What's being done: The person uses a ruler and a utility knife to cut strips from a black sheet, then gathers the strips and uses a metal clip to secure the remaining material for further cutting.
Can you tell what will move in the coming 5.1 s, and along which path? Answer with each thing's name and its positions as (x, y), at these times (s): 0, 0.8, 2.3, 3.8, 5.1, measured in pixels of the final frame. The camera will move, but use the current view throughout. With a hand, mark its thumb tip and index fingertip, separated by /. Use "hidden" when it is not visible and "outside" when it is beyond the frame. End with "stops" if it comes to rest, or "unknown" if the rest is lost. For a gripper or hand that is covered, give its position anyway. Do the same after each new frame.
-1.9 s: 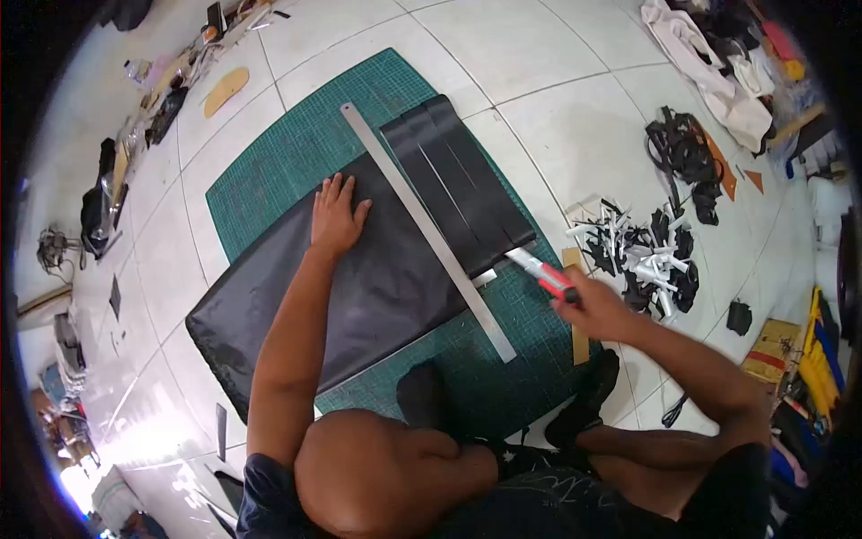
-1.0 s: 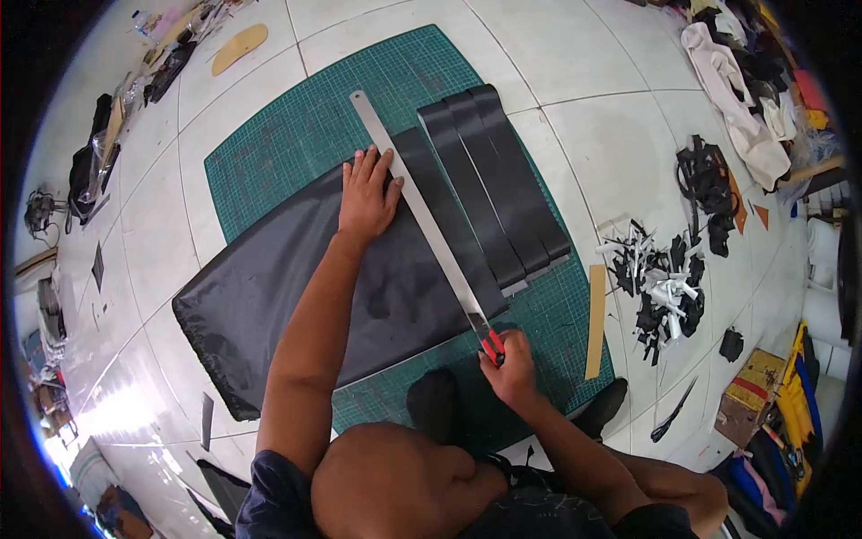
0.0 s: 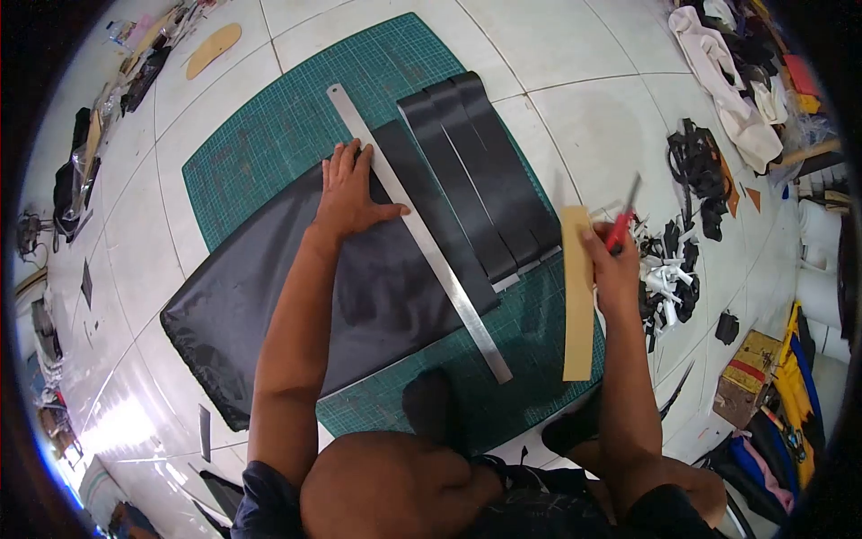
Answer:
red utility knife: (622, 222) (418, 113) (534, 317) (525, 301) (522, 302)
tan cardboard strip template: (578, 294) (420, 192) (513, 356) stops
right hand: (585, 230)/(594, 227) (400, 143)/(424, 135) (510, 334)/(514, 326) (502, 322)/(514, 315) (501, 323)/(512, 315)

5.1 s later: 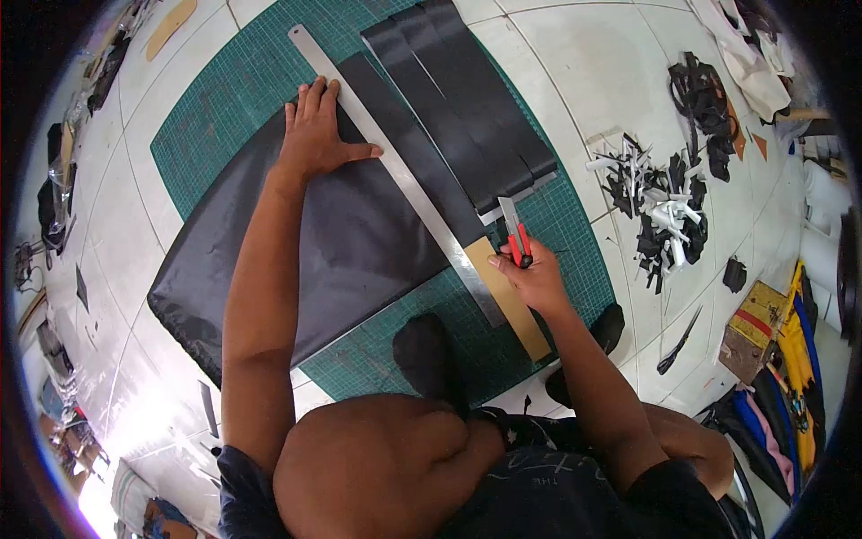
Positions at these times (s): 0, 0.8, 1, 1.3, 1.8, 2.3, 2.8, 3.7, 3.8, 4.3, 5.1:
red utility knife: (516, 236) (596, 222) (561, 181) (440, 128) (352, 84) (347, 81) (465, 246) (343, 83) (344, 82) (348, 83) (475, 182)
right hand: (493, 260)/(506, 251) (562, 230)/(571, 230) (534, 196)/(544, 193) (436, 163)/(451, 145) (355, 113)/(376, 100) (348, 106)/(368, 95) (472, 279)/(485, 265) (343, 107)/(368, 100) (341, 107)/(366, 100) (347, 107)/(372, 96) (469, 217)/(491, 207)

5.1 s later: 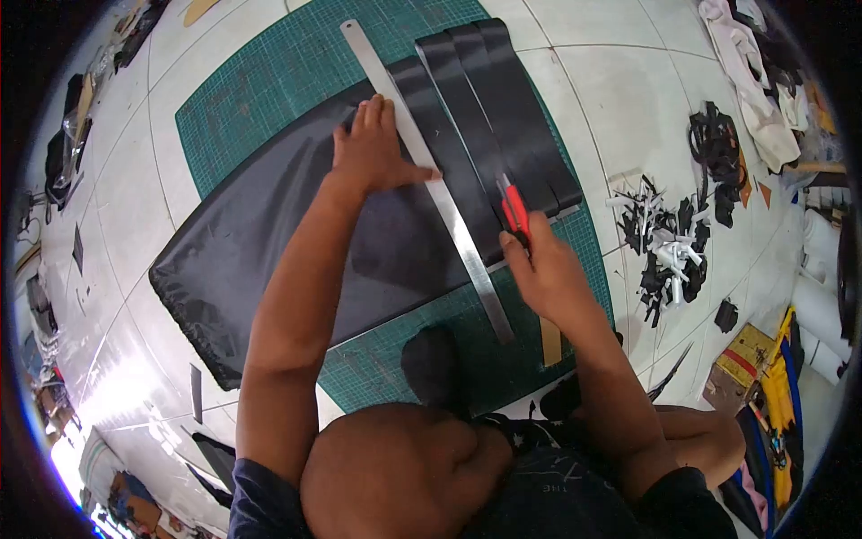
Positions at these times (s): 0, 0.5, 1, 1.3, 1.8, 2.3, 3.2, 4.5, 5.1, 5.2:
long steel ruler: (435, 182) (428, 184) (428, 176) (423, 170) (428, 166) (401, 191) (414, 200) (411, 194) (411, 196) (413, 202)
red utility knife: (515, 208) (543, 239) (498, 281) (483, 282) (488, 276) (464, 304) (600, 246) (400, 66) (404, 57) (430, 58)
tan cardboard strip template: (550, 334) (550, 334) (550, 334) (550, 334) (550, 334) (550, 334) (545, 293) (395, 142) (398, 146) (411, 160)
left hand: (430, 179)/(385, 100) (410, 74)/(398, 57) (397, 66)/(379, 41) (353, 129)/(334, 100) (338, 153)/(316, 120) (364, 129)/(348, 99) (386, 170)/(356, 97) stops
right hand: (506, 239)/(524, 232) (533, 265)/(542, 255) (477, 306)/(500, 297) (474, 307)/(502, 288) (479, 303)/(499, 292) (454, 325)/(474, 310) (555, 255)/(575, 244) (392, 97)/(408, 96) (391, 94)/(407, 93) (409, 101)/(425, 95)

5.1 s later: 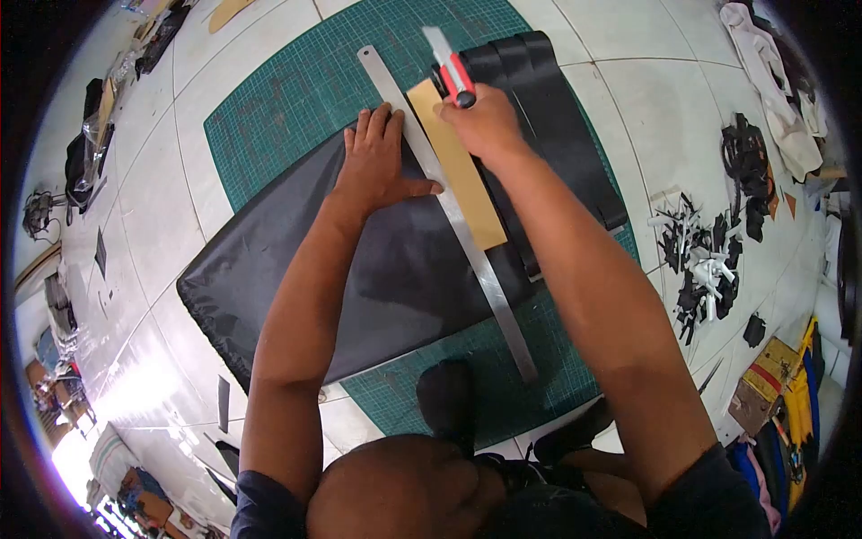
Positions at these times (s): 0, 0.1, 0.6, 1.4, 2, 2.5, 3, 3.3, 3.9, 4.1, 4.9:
red utility knife: (451, 70) (482, 73) (568, 304) (551, 296) (551, 297) (561, 299) (614, 248) (455, 151) (417, 117) (431, 140) (548, 346)
tan cardboard strip template: (459, 167) (483, 181) (550, 357) (547, 356) (546, 360) (545, 360) (579, 340) stops
right hand: (439, 108)/(455, 107) (462, 117)/(476, 111) (546, 326)/(551, 319) (536, 319)/(540, 315) (534, 320)/(539, 314) (541, 322)/(545, 315) (591, 273)/(597, 269) (455, 185)/(476, 177) (419, 150)/(438, 136) (430, 173)/(450, 157) (549, 374)/(564, 362)

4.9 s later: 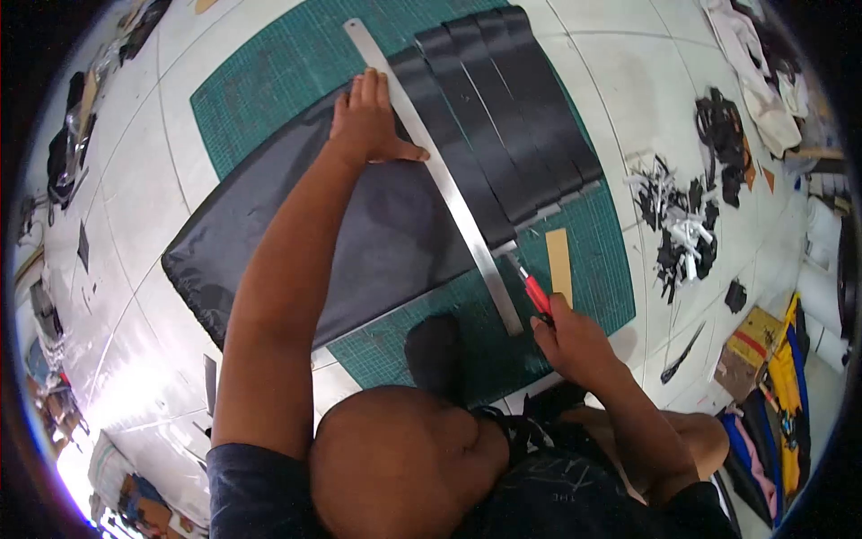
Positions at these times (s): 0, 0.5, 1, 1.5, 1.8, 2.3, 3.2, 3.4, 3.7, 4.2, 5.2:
long steel ruler: (442, 175) (442, 175) (442, 175) (442, 175) (442, 175) (441, 177) (428, 160) (411, 178) (409, 173) (416, 191) (413, 186)
red utility knife: (533, 290) (396, 83) (399, 81) (482, 227) (534, 300) (532, 300) (491, 291) (477, 302) (473, 304) (570, 253) (453, 72)
tan cardboard strip template: (559, 272) (559, 272) (559, 272) (559, 272) (559, 272) (559, 272) (559, 272) (559, 272) (559, 272) (560, 287) (437, 153)
right hand: (537, 317)/(551, 306) (393, 108)/(416, 102) (399, 106)/(418, 98) (483, 261)/(499, 245) (533, 330)/(549, 321) (519, 324)/(534, 321) (486, 309)/(502, 294) (474, 321)/(489, 306) (475, 321)/(489, 305) (552, 268)/(576, 268) (429, 105)/(438, 100)

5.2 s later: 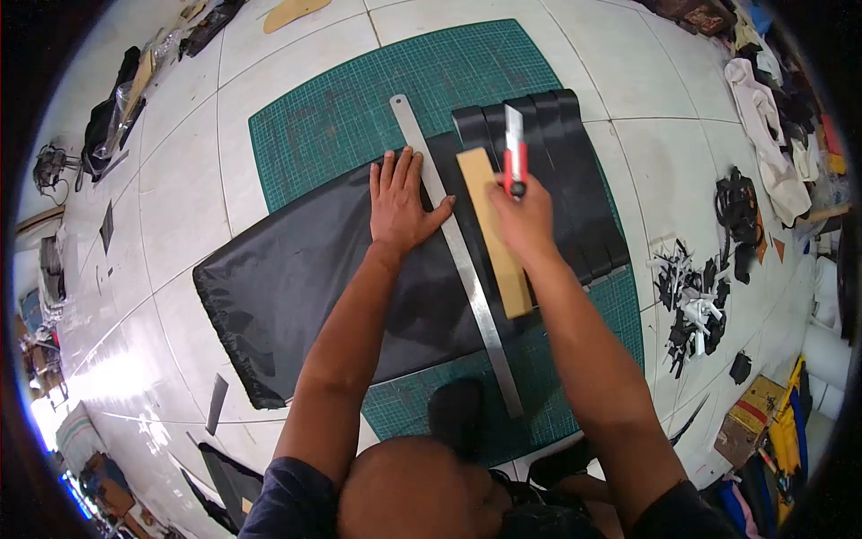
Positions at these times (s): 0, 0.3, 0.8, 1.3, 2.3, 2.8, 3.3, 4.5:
long steel ruler: (462, 257) (458, 249) (457, 247) (459, 255) (464, 275) (461, 272) stops
red utility knife: (515, 156) (468, 133) (467, 134) (478, 128) (536, 338) (536, 336) (537, 338) (439, 165)
tan cardboard strip template: (496, 234) (468, 206) (467, 206) (474, 206) (525, 383) (524, 382) (525, 383) (588, 305)
left hand: (448, 199)/(416, 152) (447, 201)/(416, 151) (446, 203)/(415, 152) (449, 205)/(414, 154) (444, 243)/(416, 156) stops
right hand: (490, 185)/(497, 181) (455, 159)/(470, 162) (455, 162)/(468, 164) (459, 160)/(470, 158) (519, 357)/(525, 350) (520, 357)/(524, 351) (523, 356)/(526, 351) (440, 192)/(456, 184)

